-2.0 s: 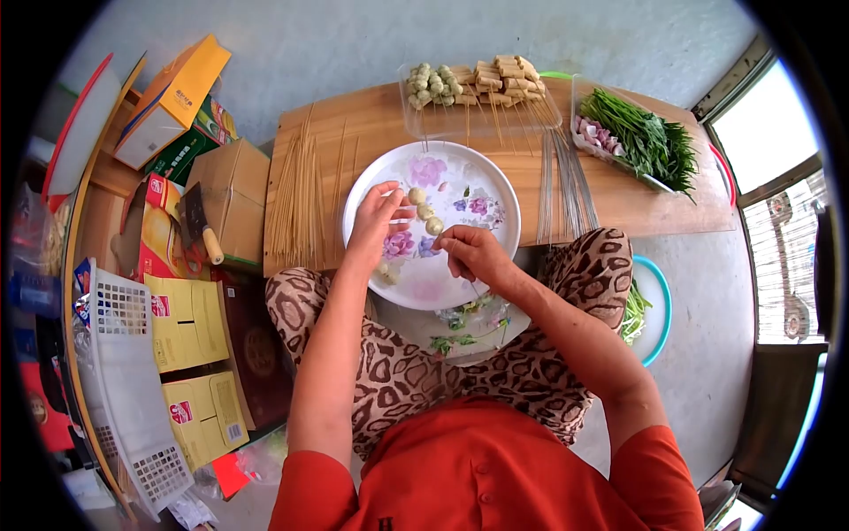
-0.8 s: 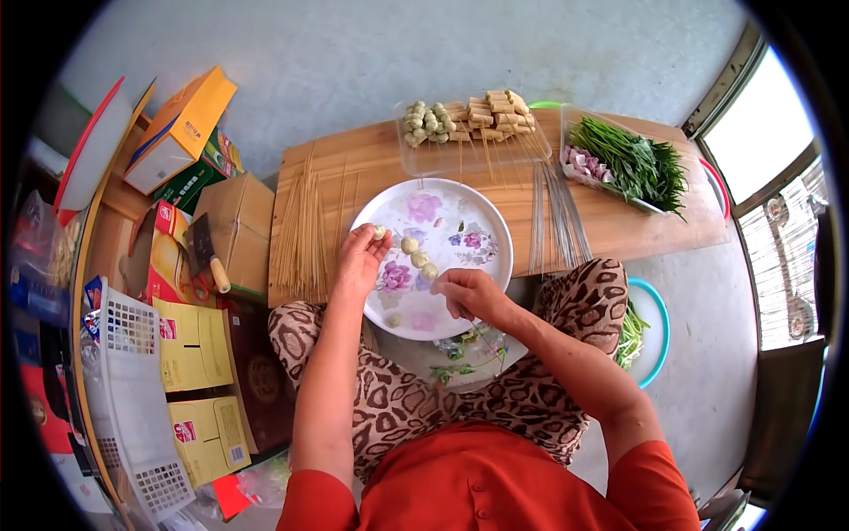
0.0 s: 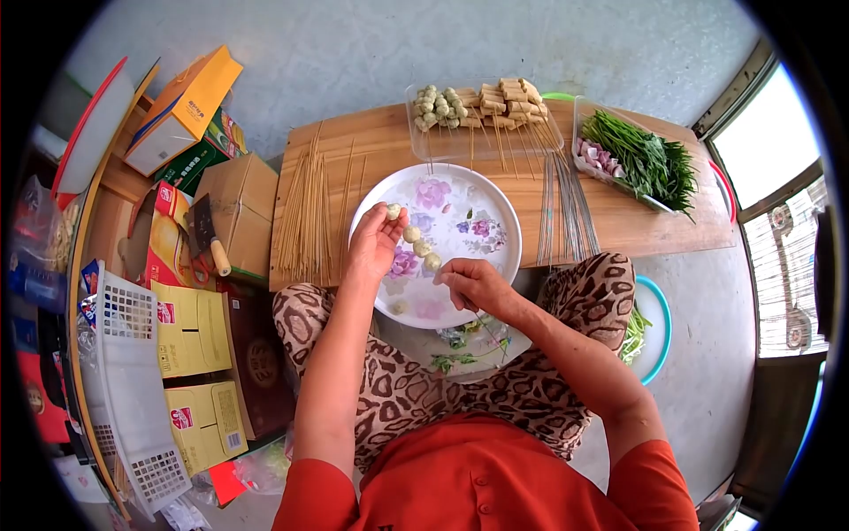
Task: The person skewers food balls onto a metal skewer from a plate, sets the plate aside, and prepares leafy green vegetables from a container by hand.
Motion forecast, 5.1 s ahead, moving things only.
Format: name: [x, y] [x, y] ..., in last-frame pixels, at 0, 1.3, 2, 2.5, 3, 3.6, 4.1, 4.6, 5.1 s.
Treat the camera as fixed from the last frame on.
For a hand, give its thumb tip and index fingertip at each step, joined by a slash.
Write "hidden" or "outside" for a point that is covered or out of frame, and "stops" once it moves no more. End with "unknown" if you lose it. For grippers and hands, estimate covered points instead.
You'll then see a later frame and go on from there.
wooden skewer of food balls: [422, 248] [422, 239] [401, 235] [399, 233] [401, 234] [379, 212] [417, 108] [432, 110] [405, 116]
pale green food ball: [393, 211] [405, 212] [385, 205] [383, 202] [385, 205] [353, 189] hidden hidden hidden
left hand: [381, 206]/[386, 206] [392, 208]/[405, 207] [380, 204]/[397, 200] [379, 205]/[396, 199] [380, 205]/[399, 200] [350, 196]/[368, 191] [346, 189]/[354, 180] [322, 185]/[336, 177] [328, 187]/[341, 178]
right hand: [446, 277]/[440, 287] [443, 270]/[437, 277] [430, 277]/[428, 283] [430, 275]/[426, 281] [429, 273]/[424, 279] [448, 280]/[441, 281] [471, 160]/[466, 164] [459, 123]/[459, 128] [446, 217]/[441, 209]

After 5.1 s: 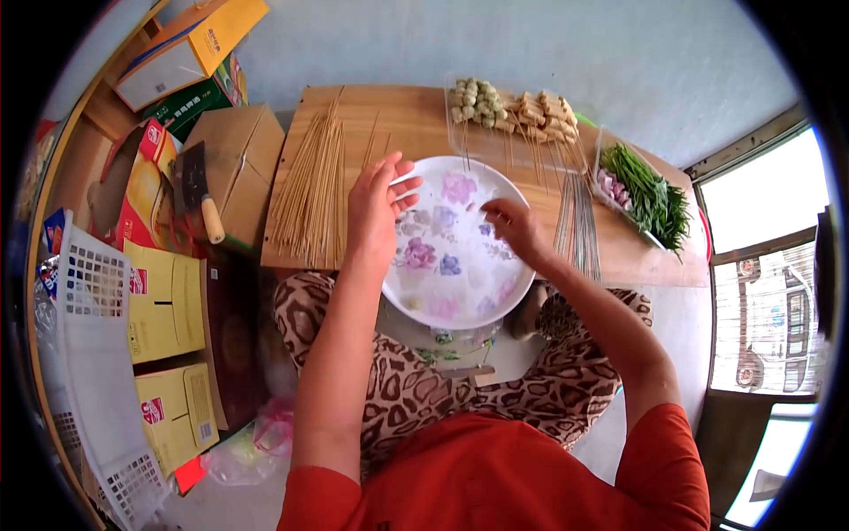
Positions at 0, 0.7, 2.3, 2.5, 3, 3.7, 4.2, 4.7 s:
left hand: [388, 164]/[400, 157] [401, 174]/[410, 171] unknown
right hand: [490, 221]/[485, 211] [424, 306]/[415, 299] [494, 164]/[494, 155] [494, 177]/[492, 168] [545, 241]/[534, 242] [525, 264]/[518, 266] [494, 262]/[489, 256] [477, 323]/[482, 273]

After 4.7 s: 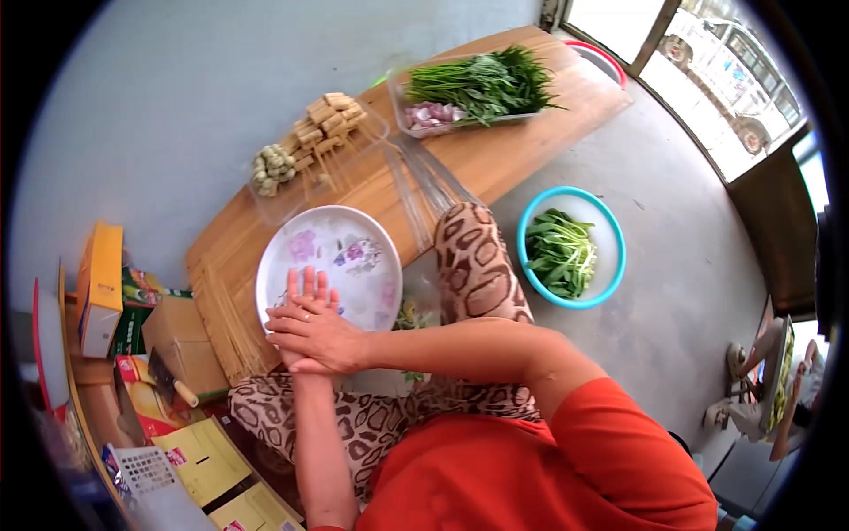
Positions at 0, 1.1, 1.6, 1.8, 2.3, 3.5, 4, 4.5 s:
clear container of greens and onion: [470, 93] [470, 93] [470, 93] [470, 93] [470, 93] [470, 93] [471, 88] [488, 100]
left hand: [287, 307]/[303, 289] [308, 358]/[328, 305] [303, 330]/[313, 295] [342, 320]/[329, 288] [381, 329]/[364, 298] [387, 356]/[378, 332] [341, 362]/[331, 344] [309, 367]/[295, 353]
right hand: [295, 375]/[272, 339] [303, 333]/[301, 311] [302, 284]/[295, 310] [315, 272]/[314, 298] [343, 236]/[339, 264] [458, 128]/[451, 131] [464, 121]/[459, 124] [510, 122]/[517, 129]

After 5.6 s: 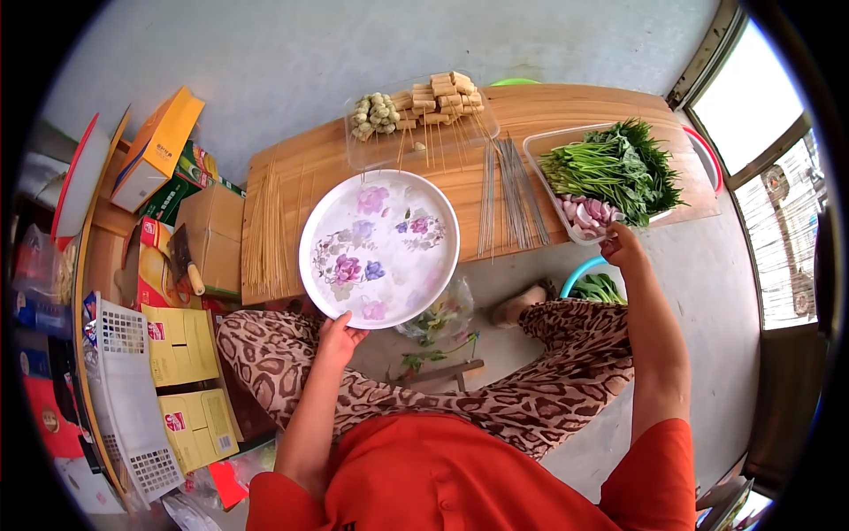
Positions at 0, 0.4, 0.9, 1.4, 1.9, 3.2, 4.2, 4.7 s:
white floral plate: [379, 248] [393, 264] [498, 273] [573, 215] [571, 181] stops
clear container of greens and onion: [601, 178] [607, 172] [641, 154] [651, 146] [625, 133] [341, 306] [371, 255] [371, 258]
left hand: [348, 312]/[349, 305] [353, 329]/[352, 315] [429, 324]/[427, 303] [539, 244]/[534, 233] [530, 190]/[524, 191] [287, 363]/[294, 330] [363, 307]/[370, 306] [369, 300]/[376, 296]
right hand: [606, 224]/[609, 230] [606, 213]/[614, 221] [628, 197]/[628, 201] [641, 194]/[639, 197] [623, 195]/[623, 197] [379, 360]/[377, 361] [421, 308]/[411, 307] [433, 305]/[423, 305]

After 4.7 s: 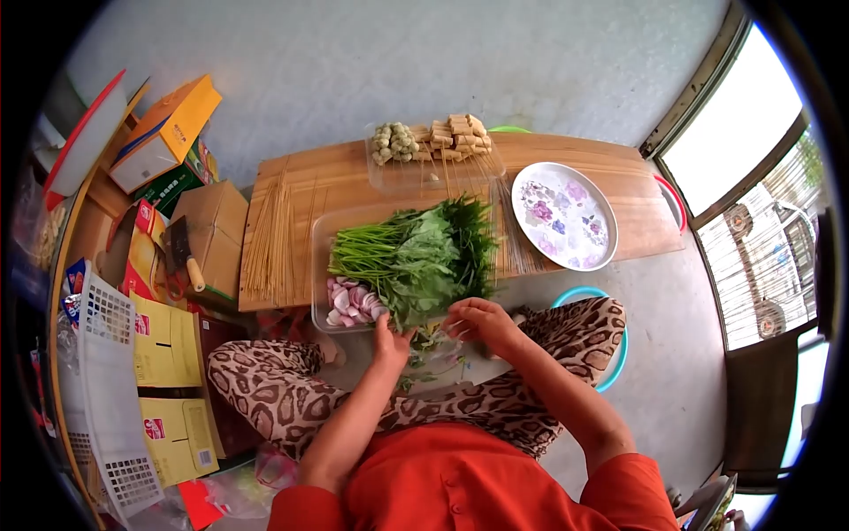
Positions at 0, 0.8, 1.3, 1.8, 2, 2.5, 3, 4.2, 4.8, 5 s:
clear container of greens and onion: [405, 265] [369, 301] [392, 300] [385, 264] [381, 262] stops
thin metal skewer: hidden hidden hidden hidden hidden hidden [502, 270] [491, 300] [475, 320] [477, 297]
left hand: [386, 311]/[388, 310] [309, 307]/[311, 312] [350, 243]/[347, 248] [408, 237]/[406, 219] [398, 297]/[399, 278] [389, 316]/[394, 303] [413, 324]/[417, 312] [434, 322]/[440, 316] [444, 325]/[456, 327] [454, 331]/[463, 330]
right hand: [463, 309]/[452, 310] [424, 266]/[429, 263] [436, 332]/[432, 339] [388, 324]/[375, 333] [360, 328]/[356, 310] [371, 339]/[365, 333] [503, 283]/[505, 293] [490, 299]/[484, 306] [476, 319]/[471, 311] [480, 272]/[467, 272]

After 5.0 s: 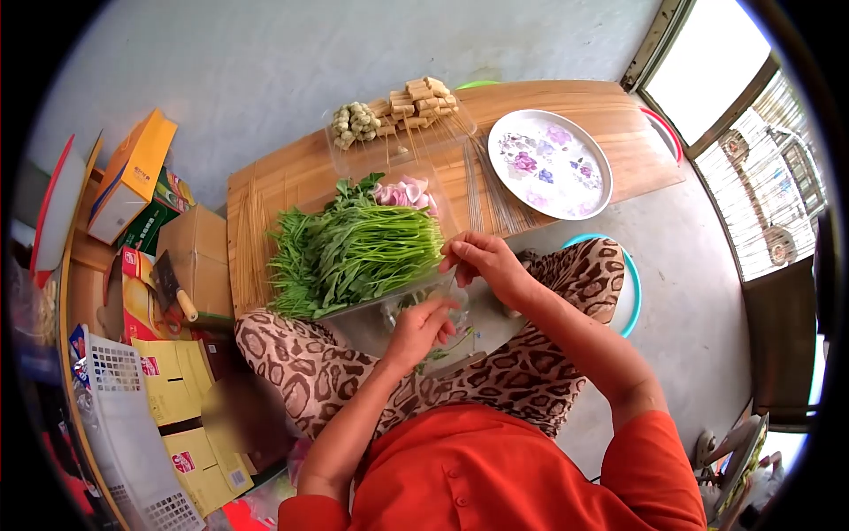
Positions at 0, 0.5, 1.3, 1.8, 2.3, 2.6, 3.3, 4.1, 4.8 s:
thin metal skewer: [460, 272] [475, 258] [468, 265] [451, 269] [442, 278] [388, 261] [411, 320] [391, 305] [391, 303]
small bunch of leafy greens: hidden [362, 234] [340, 227] [224, 199] [291, 275] [309, 279] [336, 291] stops
left hand: [445, 311]/[455, 308] [400, 232]/[409, 215] [368, 195]/[372, 190] [181, 191]/[184, 181] [251, 229]/[259, 225] [286, 237]/[292, 233] [324, 250]/[333, 244] [329, 253]/[339, 249] [331, 250]/[340, 248]
right hand: [458, 244]/[445, 246] [480, 221]/[462, 230] [464, 236]/[449, 247] [445, 255]/[433, 252] [438, 267]/[425, 258] [383, 253]/[369, 239] [368, 284]/[357, 275] stops

